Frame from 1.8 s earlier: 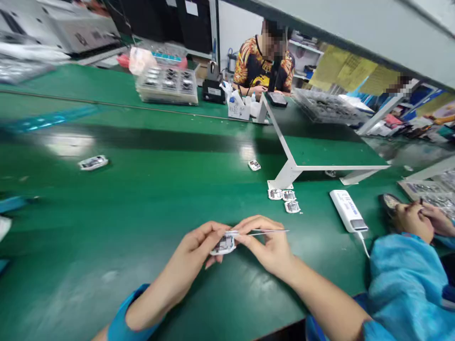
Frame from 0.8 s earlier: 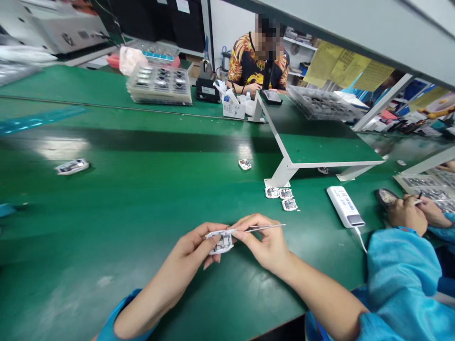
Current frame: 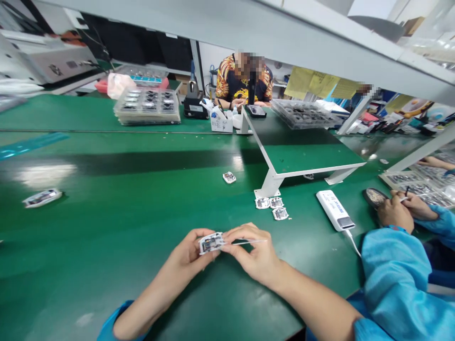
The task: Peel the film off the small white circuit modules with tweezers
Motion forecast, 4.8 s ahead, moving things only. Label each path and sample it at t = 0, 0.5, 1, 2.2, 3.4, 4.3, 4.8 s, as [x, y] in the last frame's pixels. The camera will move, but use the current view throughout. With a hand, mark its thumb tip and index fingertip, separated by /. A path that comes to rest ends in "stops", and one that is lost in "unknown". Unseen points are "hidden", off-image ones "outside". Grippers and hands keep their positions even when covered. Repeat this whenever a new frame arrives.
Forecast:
metal tweezers: [245, 242] [243, 246] [245, 244] [248, 237] [248, 233] stops
small white circuit module: [211, 243] [199, 172] [147, 186] stops
small white circuit module: [229, 177] [229, 177] [223, 176] [202, 255] [204, 262] [205, 256] [207, 257]
left hand: [223, 249]/[215, 235] [205, 179]/[195, 170] [233, 185]/[221, 178] [214, 251]/[219, 235] [212, 249]/[219, 243] [219, 253]/[219, 242] [221, 256]/[221, 242]
right hand: [222, 247]/[224, 245] [222, 248]/[225, 245] [221, 246]/[226, 242] [225, 249]/[227, 245] [226, 242]/[230, 241] stops

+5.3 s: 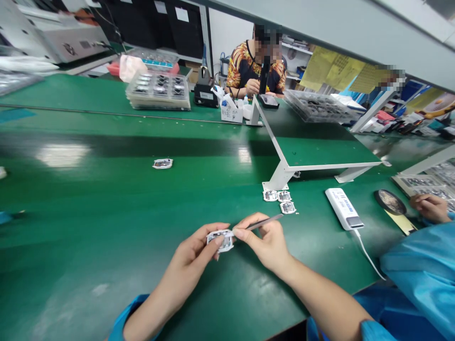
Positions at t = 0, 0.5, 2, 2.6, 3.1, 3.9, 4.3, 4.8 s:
metal tweezers: [259, 224] [260, 224] [256, 223] [258, 222] [258, 231] [261, 261] [256, 230] [257, 228]
small white circuit module: [220, 241] [223, 240] [224, 246] [222, 242] [219, 247] [215, 251] stops
left hand: [227, 236]/[228, 229] [221, 233]/[227, 229] [225, 245]/[230, 237] [221, 235]/[228, 231] [222, 232]/[226, 235] [222, 233]/[225, 241] [224, 235]/[227, 242] [226, 236]/[227, 243]
right hand: [235, 232]/[238, 231] [235, 232]/[237, 231] [234, 233]/[238, 231] [236, 230]/[239, 227] [231, 241]/[234, 240] [231, 259]/[225, 262] [232, 239]/[233, 238] [234, 237]/[236, 236]

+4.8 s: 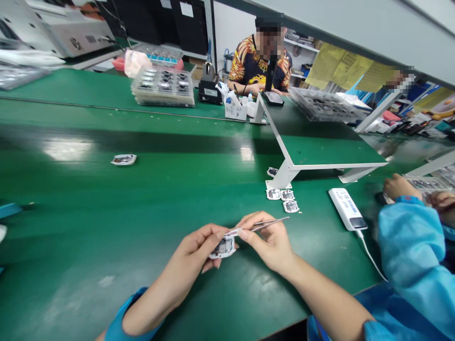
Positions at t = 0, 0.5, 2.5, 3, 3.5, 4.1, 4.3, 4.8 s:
metal tweezers: [262, 225] [261, 230] hidden hidden [268, 220] [252, 235] stops
small white circuit module: [223, 247] [224, 247] hidden hidden [196, 157] stops
small white circuit module: [272, 171] [272, 171] hidden hidden [238, 219] [215, 248] stops

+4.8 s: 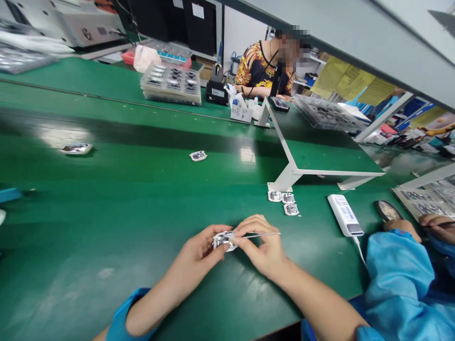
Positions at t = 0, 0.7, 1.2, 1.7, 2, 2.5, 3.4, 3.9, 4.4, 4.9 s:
metal tweezers: [256, 235] [255, 237] [257, 231] [259, 222] [260, 222] [261, 221] [263, 224] stops
left hand: [235, 243]/[231, 232] [234, 243]/[230, 232] [231, 236]/[230, 229] [227, 230]/[229, 230] [231, 237]/[229, 229] [235, 241]/[230, 231] [232, 239]/[230, 229] [230, 237]/[230, 229] [229, 239]/[230, 230] [231, 233]/[229, 228]
right hand: [233, 239]/[235, 238] [233, 238]/[236, 238] [234, 236]/[236, 234] [239, 228]/[242, 227] [241, 227]/[243, 225] [241, 228]/[244, 226] [241, 231]/[243, 230] [239, 235]/[242, 235] [239, 236]/[241, 235] [239, 232]/[240, 231]

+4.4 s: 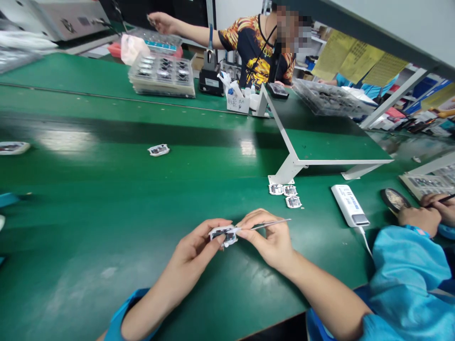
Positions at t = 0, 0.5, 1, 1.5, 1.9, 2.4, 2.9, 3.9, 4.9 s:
metal tweezers: [264, 224] [262, 221] [264, 221] [261, 218] [261, 217] [261, 218] [260, 222] [260, 220] [262, 240]
left hand: [228, 235]/[230, 226] [230, 230]/[229, 224] [224, 225]/[230, 222] [226, 231]/[231, 224] [229, 236]/[233, 227] [230, 237]/[233, 226] [228, 234]/[233, 226] [227, 232]/[231, 227] [224, 229]/[226, 234]
right hand: [238, 233]/[240, 232] [238, 228]/[239, 227] [239, 227]/[241, 226] [239, 225]/[242, 224] [238, 224]/[242, 223] [239, 227]/[242, 225] [237, 230]/[240, 230] [237, 228]/[240, 226] [234, 245]/[235, 244]

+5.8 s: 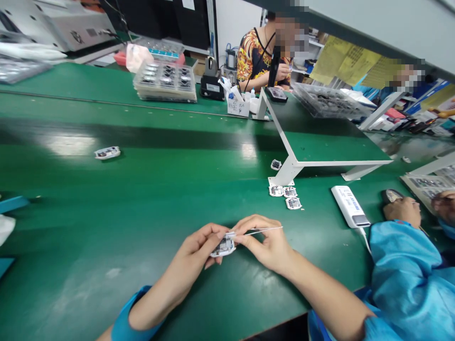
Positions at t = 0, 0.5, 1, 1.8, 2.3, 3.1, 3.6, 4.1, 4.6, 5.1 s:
metal tweezers: [258, 231] [258, 228] [259, 229] [265, 230] [268, 232] [273, 236] [266, 222] [253, 234] [262, 219] [264, 216]
small white circuit module: [223, 245] [222, 246] [221, 242] [216, 211] [209, 186] [201, 152] stops
small white circuit module: [276, 165] [276, 165] [276, 165] [276, 165] [276, 165] [283, 172] [242, 246] [221, 246] [224, 237] [230, 234]
left hand: [231, 231]/[230, 237] [229, 231]/[228, 238] [229, 234]/[230, 234] [239, 221]/[227, 208] unknown
right hand: [234, 238]/[236, 238] [235, 236]/[237, 237] [237, 235]/[239, 235] [246, 231]/[247, 231] unknown

